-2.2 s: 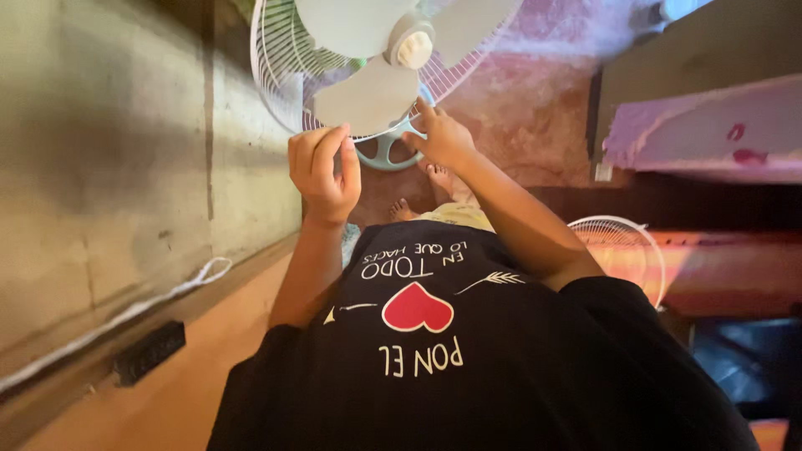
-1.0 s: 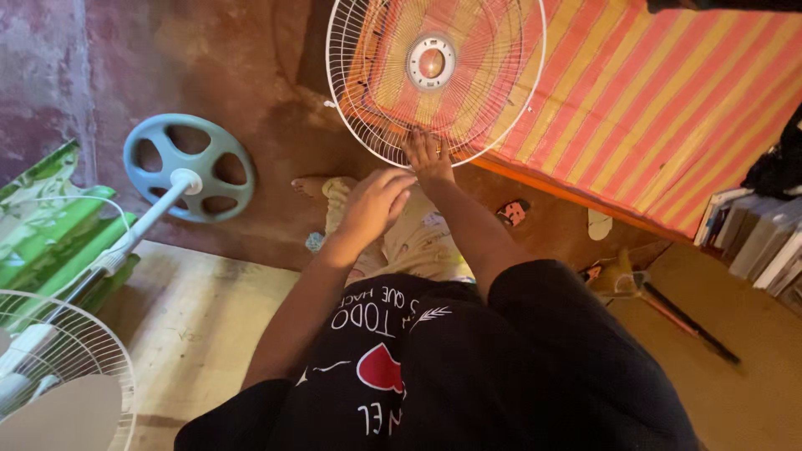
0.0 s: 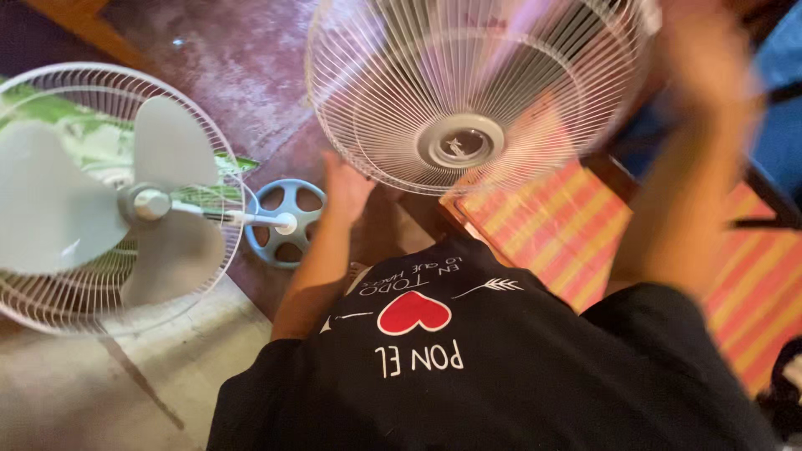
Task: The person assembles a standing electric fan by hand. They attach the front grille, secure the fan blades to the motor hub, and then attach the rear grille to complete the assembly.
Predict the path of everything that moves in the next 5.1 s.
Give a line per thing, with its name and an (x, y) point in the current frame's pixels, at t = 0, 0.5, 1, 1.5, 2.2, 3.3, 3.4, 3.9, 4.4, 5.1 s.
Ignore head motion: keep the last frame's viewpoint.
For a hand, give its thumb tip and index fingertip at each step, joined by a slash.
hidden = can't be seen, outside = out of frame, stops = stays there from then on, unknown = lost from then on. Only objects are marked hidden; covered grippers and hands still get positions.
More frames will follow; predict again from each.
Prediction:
white wire front fan grille: (476, 85) (432, 88) outside outside outside (12, 234) (24, 228) (29, 221) (20, 227) (123, 203)
left hand: (322, 154)/(360, 141) (291, 209)/(324, 175) (124, 297)/(147, 235) (87, 324)/(100, 285) (183, 260)/(133, 313) (189, 269)/(144, 316) (195, 272)/(159, 312) (199, 267)/(153, 303) (188, 281)/(157, 310) (215, 275)/(214, 268)
right hand: outside outside outside (256, 55)/(230, 40) (211, 34)/(200, 17) (227, 57)/(212, 42) (228, 60)/(214, 42) (231, 75)/(222, 50) (229, 88)/(223, 63) (266, 120)/(264, 130)

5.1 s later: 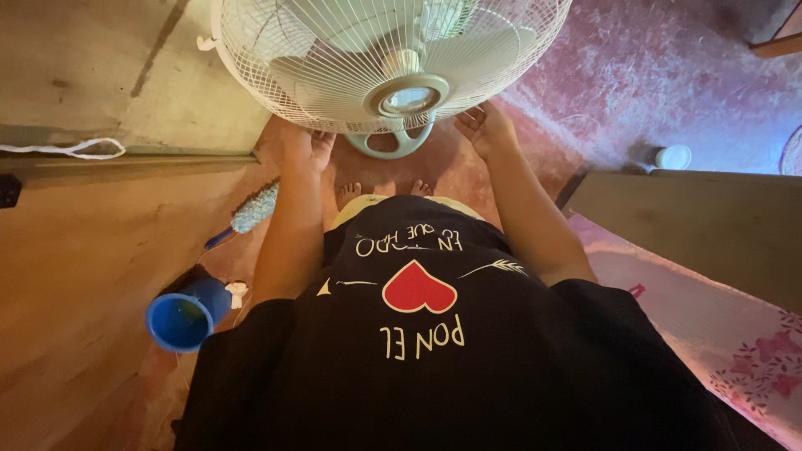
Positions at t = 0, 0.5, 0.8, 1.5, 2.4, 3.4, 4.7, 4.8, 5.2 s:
white wire front fan grille: (396, 45) (395, 38) (394, 40) (417, 28) (443, 35) (427, 34) (433, 18) (427, 27) (432, 30)
left hand: (305, 111)/(310, 104) (322, 115)/(330, 114) (314, 112)/(319, 110) (334, 102)/(244, 66) (352, 95)/(258, 53) (344, 104)/(251, 71) (337, 90)/(237, 36) (330, 98)/(233, 48) (294, 122)/(315, 117)
right hand: (483, 98)/(471, 97) (464, 84)/(454, 85) (469, 83)/(459, 81) (580, 44)/(586, 14) (593, 40)/outside (671, 9)/outside outside (583, 7)/outside (595, 30)/outside

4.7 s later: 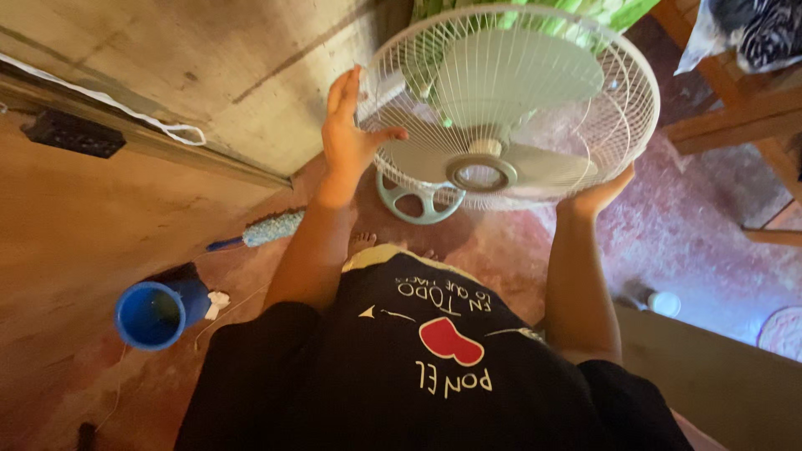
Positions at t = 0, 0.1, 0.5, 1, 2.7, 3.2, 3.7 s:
white wire front fan grille: (501, 115) (493, 120) (485, 127) (487, 133) (450, 136) (476, 132) (477, 131)
left hand: (408, 136)/(352, 68) (398, 140)/(344, 75) (342, 151)/(360, 154) (371, 161)/(378, 155) unknown
right hand: (625, 151)/(613, 128) (610, 152)/(606, 129) (611, 174)/(598, 146) (600, 177)/(590, 153) (550, 196)/(541, 184) (531, 187)/(515, 172) (532, 185)/(518, 172)

